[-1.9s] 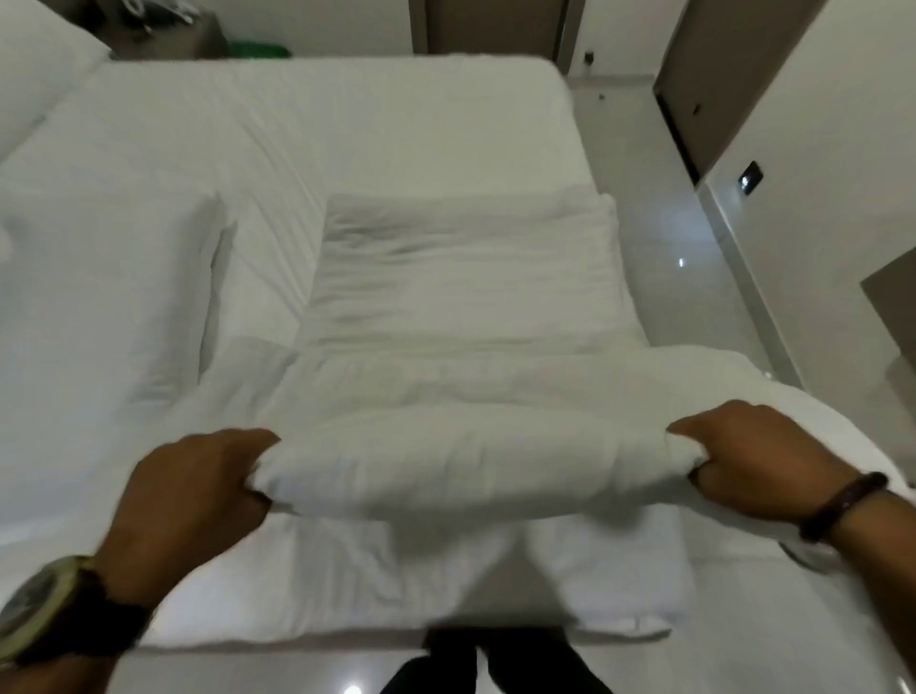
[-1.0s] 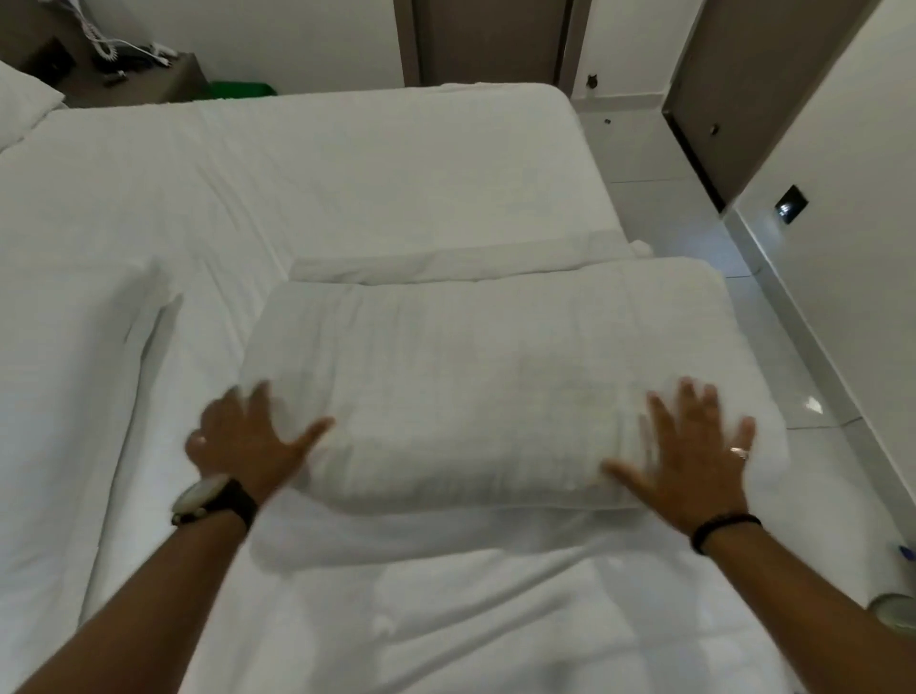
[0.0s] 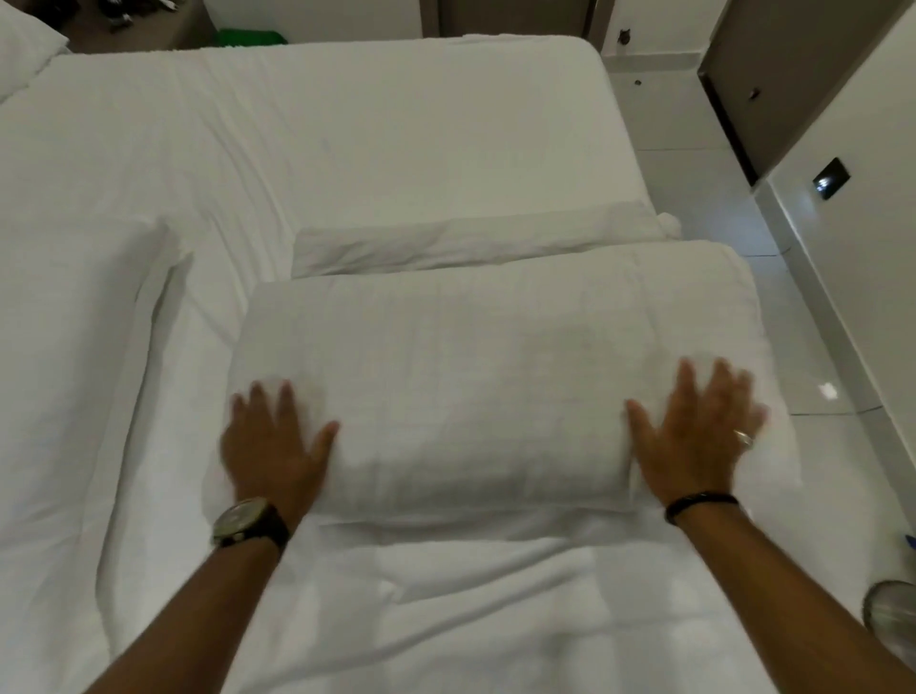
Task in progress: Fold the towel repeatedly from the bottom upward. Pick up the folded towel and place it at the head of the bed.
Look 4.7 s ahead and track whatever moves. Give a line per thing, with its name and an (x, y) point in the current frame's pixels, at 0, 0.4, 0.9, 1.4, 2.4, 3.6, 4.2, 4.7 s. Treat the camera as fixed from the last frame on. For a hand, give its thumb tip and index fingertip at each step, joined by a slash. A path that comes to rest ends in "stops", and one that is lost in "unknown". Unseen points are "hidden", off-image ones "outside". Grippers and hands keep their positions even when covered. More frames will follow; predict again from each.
white folded towel: (494, 375) (485, 371) (496, 377) (499, 626) (470, 343) (478, 343) (493, 337) (481, 365)
left hand: (330, 420)/(283, 402) (382, 377)/(342, 330) (337, 509)/(342, 454) outside (374, 404)/(336, 348) (466, 252)/(432, 222) (475, 252)/(436, 255) (436, 303)/(416, 298)
right hand: (634, 400)/(684, 369) (621, 343)/(657, 303) (654, 464)/(648, 432) outside (547, 391)/(577, 344) (515, 368)/(497, 395) (508, 381)/(515, 398) (540, 405)/(542, 401)

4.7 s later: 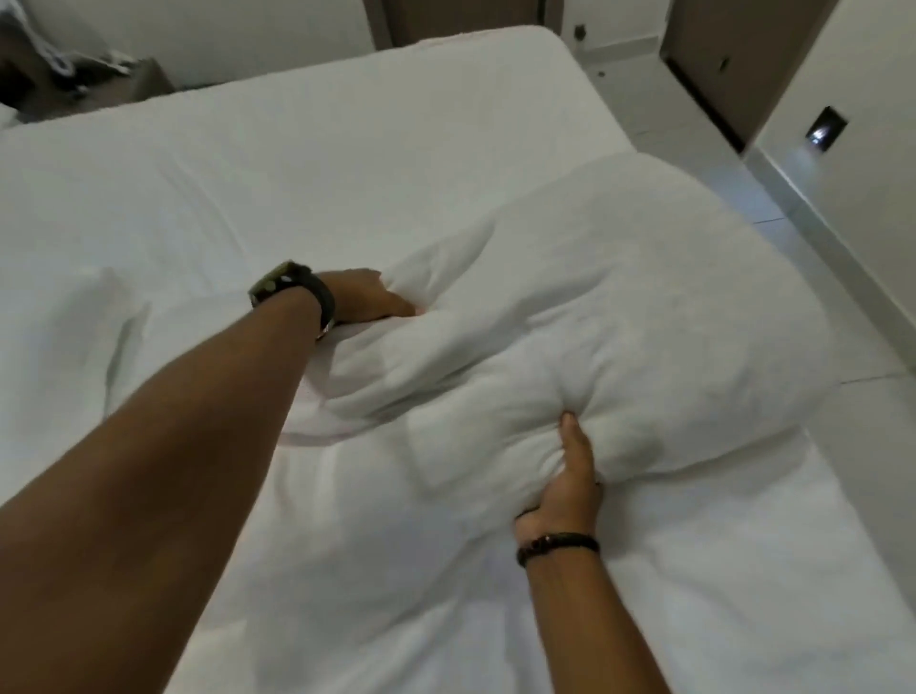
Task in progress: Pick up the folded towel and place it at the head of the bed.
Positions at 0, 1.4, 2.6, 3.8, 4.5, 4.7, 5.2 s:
white folded towel: (487, 379) hidden outside outside outside stops

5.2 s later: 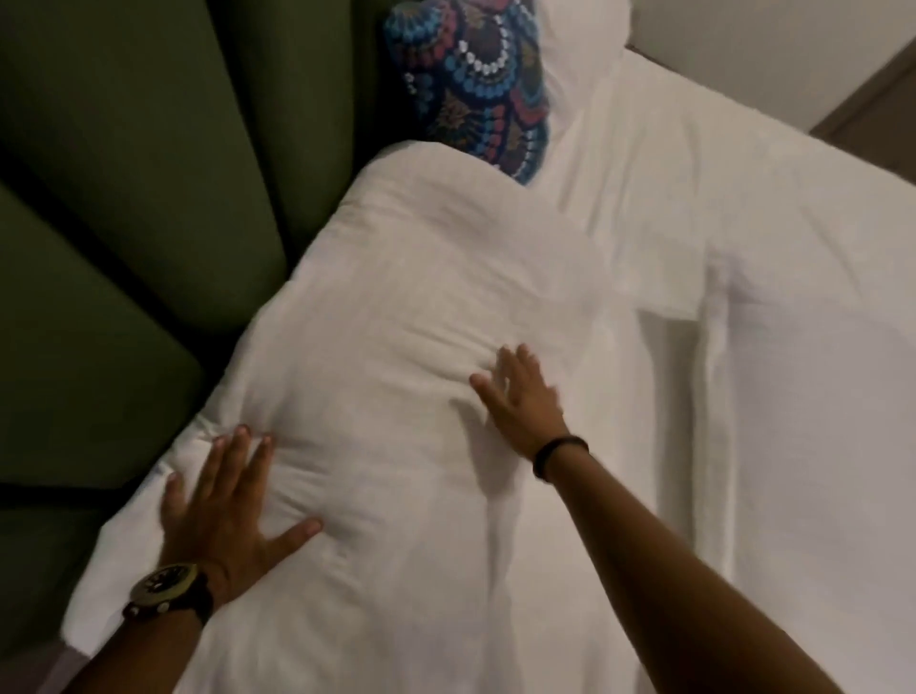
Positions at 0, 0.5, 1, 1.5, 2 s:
white pillow with flanged edge: (823, 479) (848, 581) outside outside (365, 499)
left hand: (311, 521)/(262, 451) (702, 638)/(620, 516) (876, 600)/(714, 530) (884, 476)/(745, 446) (164, 550)/(102, 422)
right hand: (490, 390)/(521, 358) outside outside outside (414, 611)/(453, 590)

